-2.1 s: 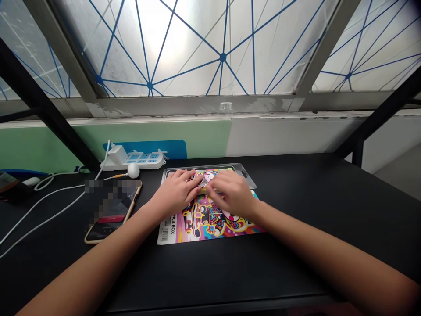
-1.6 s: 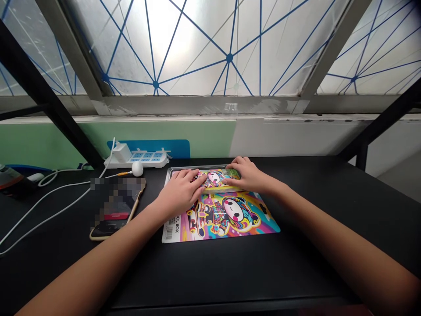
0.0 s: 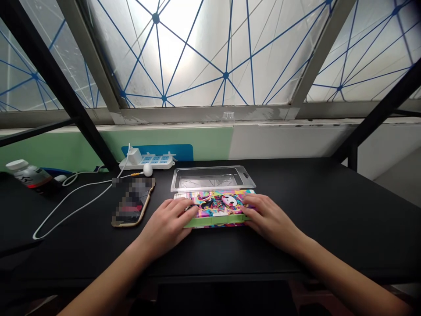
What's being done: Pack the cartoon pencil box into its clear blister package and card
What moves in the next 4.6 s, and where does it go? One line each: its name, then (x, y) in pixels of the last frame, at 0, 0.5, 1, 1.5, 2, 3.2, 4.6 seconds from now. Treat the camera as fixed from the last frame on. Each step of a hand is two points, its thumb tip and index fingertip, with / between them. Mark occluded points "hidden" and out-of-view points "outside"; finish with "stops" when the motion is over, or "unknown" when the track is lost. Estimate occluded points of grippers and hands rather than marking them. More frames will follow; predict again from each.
left hand: (190, 220)/(199, 209) (187, 227)/(182, 189) (191, 229)/(178, 181) (190, 214)/(186, 197) (193, 217)/(189, 199) (189, 218)/(179, 184) (184, 214)/(180, 191)
right hand: (246, 216)/(239, 215) (243, 222)/(240, 201) (254, 189)/(254, 192) (248, 218)/(247, 197) (247, 201)/(250, 192) (210, 191)/(214, 193) (253, 220)/(252, 196)

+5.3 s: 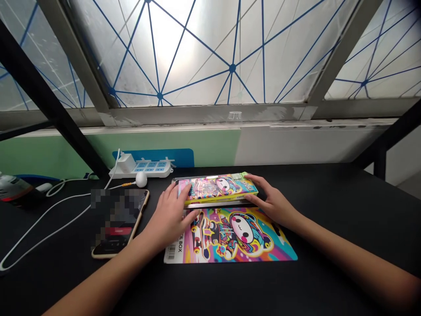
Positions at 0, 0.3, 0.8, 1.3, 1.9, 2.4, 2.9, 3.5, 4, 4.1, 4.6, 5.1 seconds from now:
green cartoon pencil box: (217, 188) (217, 190) (215, 192) (215, 192) (216, 190) (213, 202) (216, 205) (216, 204) (217, 205) (216, 204) (229, 215) (219, 214)
clear plastic blister shell: (218, 202) (218, 202) (218, 202) (218, 202) (222, 192) (219, 206) (223, 210) (226, 210) (227, 210) (227, 210) (234, 220) (210, 224)
colorful cartoon backing card: (227, 234) (227, 234) (227, 234) (232, 238) (243, 256) (288, 215) (291, 212) (300, 206) (309, 206) (301, 208) (304, 215) (292, 215)
left hand: (196, 210)/(191, 187) (199, 210)/(190, 185) (199, 211)/(195, 188) (201, 210)/(200, 193) (199, 207)/(198, 188) (200, 206)/(197, 199) (203, 212)/(204, 198) (201, 217)/(205, 197) (198, 210)/(202, 198) (197, 206)/(201, 197) (204, 208)/(209, 204) (189, 194)/(193, 192)
right hand: (247, 194)/(244, 177) (248, 196)/(244, 178) (241, 227)/(232, 213) (241, 279)/(219, 234) (230, 232)/(239, 227) (269, 195)/(283, 206) (259, 194)/(260, 200) (268, 189)/(268, 192) (272, 188)/(274, 191) (270, 190)/(271, 192) (261, 191)/(264, 197) (263, 205)/(257, 189)

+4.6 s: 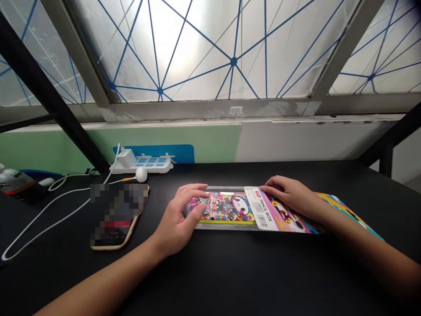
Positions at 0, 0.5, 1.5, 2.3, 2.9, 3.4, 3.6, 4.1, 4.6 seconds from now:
green cartoon pencil box: (228, 209) (218, 208) hidden hidden hidden (219, 198) (223, 198) (222, 200) (226, 198)
clear plastic blister shell: (231, 209) (221, 209) hidden hidden hidden (222, 200) (226, 201) (226, 203) (228, 197)
colorful cartoon backing card: (305, 212) (290, 214) (228, 212) (235, 210) (228, 199) (224, 214) (226, 218) (228, 222) (229, 179)
left hand: (203, 201)/(208, 198) (188, 188)/(192, 186) (168, 178)/(187, 182) (185, 189)/(180, 174) (170, 174)/(178, 175) (187, 183)/(190, 190) (201, 208)/(200, 189) (200, 217)/(208, 189) (200, 201)/(194, 169)
right hand: (261, 187)/(264, 193) (263, 201)/(257, 185) (199, 193)/(198, 172) (258, 196)/(255, 196) (264, 195)/(272, 187) (259, 209)/(255, 188) (261, 216)/(243, 197) (258, 197)/(257, 177) (266, 196)/(267, 179)

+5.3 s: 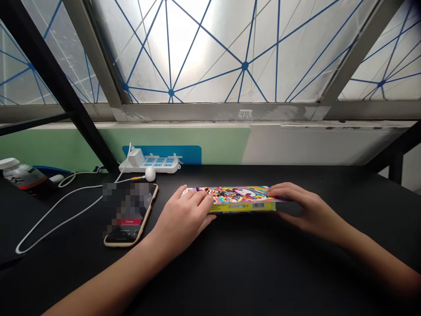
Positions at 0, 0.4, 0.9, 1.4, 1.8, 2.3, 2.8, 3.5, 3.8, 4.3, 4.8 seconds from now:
green cartoon pencil box: (233, 207) hidden hidden hidden hidden hidden (222, 200) (212, 198) (208, 196) stops
clear plastic blister shell: (236, 208) hidden hidden hidden hidden hidden (225, 200) (214, 197) (209, 195) stops
colorful cartoon backing card: (235, 193) (228, 202) (231, 198) (230, 199) (230, 199) (250, 200) (291, 201) (283, 199) (306, 204) (271, 247) (228, 228)
left hand: (212, 213)/(211, 203) (216, 220)/(214, 207) (217, 221)/(208, 186) (217, 220)/(209, 180) (217, 221)/(208, 179) (218, 222)/(206, 185) (218, 223)/(206, 187) (218, 214)/(215, 189) (218, 213)/(215, 189) (210, 196)/(211, 185) (215, 200)/(217, 189)
right hand: (276, 209)/(269, 197) (265, 226)/(248, 200) (208, 248)/(196, 206) (207, 240)/(192, 205) (212, 247)/(196, 205) (239, 243)/(217, 202) (285, 232)/(271, 206) (245, 208)/(228, 195) (273, 205)/(252, 195) (245, 297)/(217, 272) (191, 248)/(189, 247)

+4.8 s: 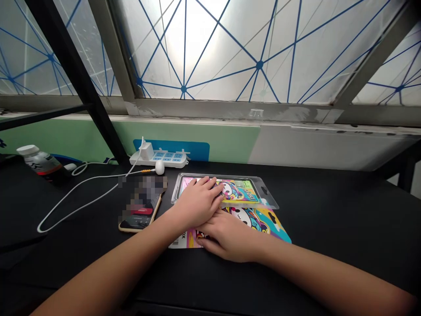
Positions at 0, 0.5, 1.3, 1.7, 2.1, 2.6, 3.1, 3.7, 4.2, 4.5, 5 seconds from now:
green cartoon pencil box: (223, 190) (223, 190) (226, 187) (227, 187) (227, 186) (276, 215) (257, 241) (269, 250) (266, 240) (267, 239) (257, 234)
left hand: (223, 196)/(224, 186) (226, 211)/(224, 187) (235, 228)/(229, 185) (223, 194)/(218, 179) (213, 188)/(207, 164) (215, 217)/(232, 210) (198, 256)/(204, 217) (198, 256)/(191, 202) (201, 250)/(202, 215) (202, 246)/(205, 215) (201, 234)/(199, 209)
right hand: (200, 239)/(198, 238) (222, 202)/(222, 208) (235, 193)/(236, 181) (236, 194)/(239, 181) (238, 193)/(244, 179) (282, 221)/(278, 209) (277, 265)/(275, 238) (288, 201)/(285, 210) (303, 269)/(281, 216) (291, 250)/(280, 220) (282, 221)/(294, 234)

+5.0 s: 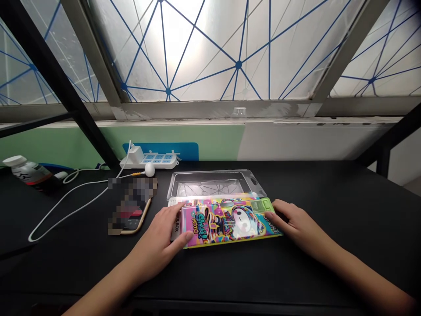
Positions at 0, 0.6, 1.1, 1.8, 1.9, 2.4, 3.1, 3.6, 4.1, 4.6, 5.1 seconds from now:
green cartoon pencil box: (228, 224) (222, 221) (221, 219) (225, 220) (225, 220) (224, 219) (209, 174) (214, 184) (207, 181) (198, 179) (198, 187)
clear plastic blister shell: (215, 184) (215, 184) (215, 184) (215, 184) (215, 184) (215, 184) (215, 184) (215, 184) (215, 184) (201, 177) (203, 184)
colorful cartoon backing card: (214, 199) (214, 199) (214, 199) (214, 199) (214, 199) (214, 199) (214, 199) (214, 199) (216, 213) (227, 225) (254, 224)
left hand: (187, 230)/(186, 206) (189, 245)/(182, 196) (190, 237)/(183, 195) (187, 241)/(185, 203) (186, 238)/(184, 203) (186, 247)/(175, 194) (191, 169)/(178, 151) (197, 191)/(188, 175) (198, 192)/(189, 178) (200, 195)/(193, 175) (201, 195)/(196, 190)
right hand: (264, 211)/(276, 223) (220, 214)/(221, 208) (213, 201)/(221, 200) (276, 269)/(255, 206) (271, 254)/(258, 199) (261, 226)/(259, 195) (236, 185)/(238, 168) (238, 193)/(236, 181) (225, 256)/(209, 219) (230, 211)/(230, 203) (250, 191)/(260, 195)

